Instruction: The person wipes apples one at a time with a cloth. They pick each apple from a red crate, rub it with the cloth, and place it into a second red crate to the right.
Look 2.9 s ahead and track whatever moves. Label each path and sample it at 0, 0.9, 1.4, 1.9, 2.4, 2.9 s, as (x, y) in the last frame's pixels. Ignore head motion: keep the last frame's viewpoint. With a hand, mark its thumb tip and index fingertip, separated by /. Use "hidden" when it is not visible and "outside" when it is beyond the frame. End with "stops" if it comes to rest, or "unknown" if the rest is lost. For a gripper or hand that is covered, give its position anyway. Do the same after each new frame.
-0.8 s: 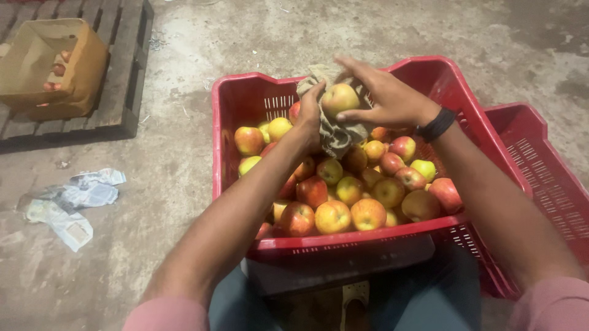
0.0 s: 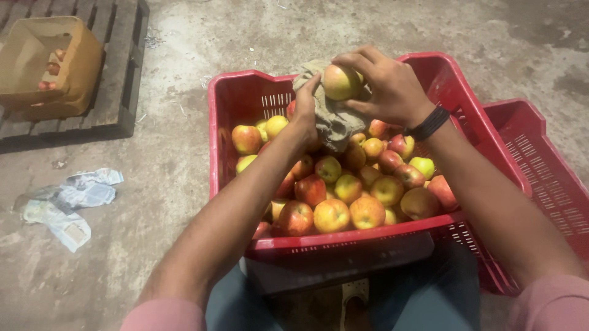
yellow-green apple with red blush: (342, 82) (344, 79) (339, 86) (337, 91) (336, 88) (345, 114)
right hand: (338, 103)/(337, 60) (346, 104)/(338, 54) (342, 106)/(336, 57) (344, 105)/(338, 48) (337, 112)/(342, 64) (353, 135)/(331, 100)

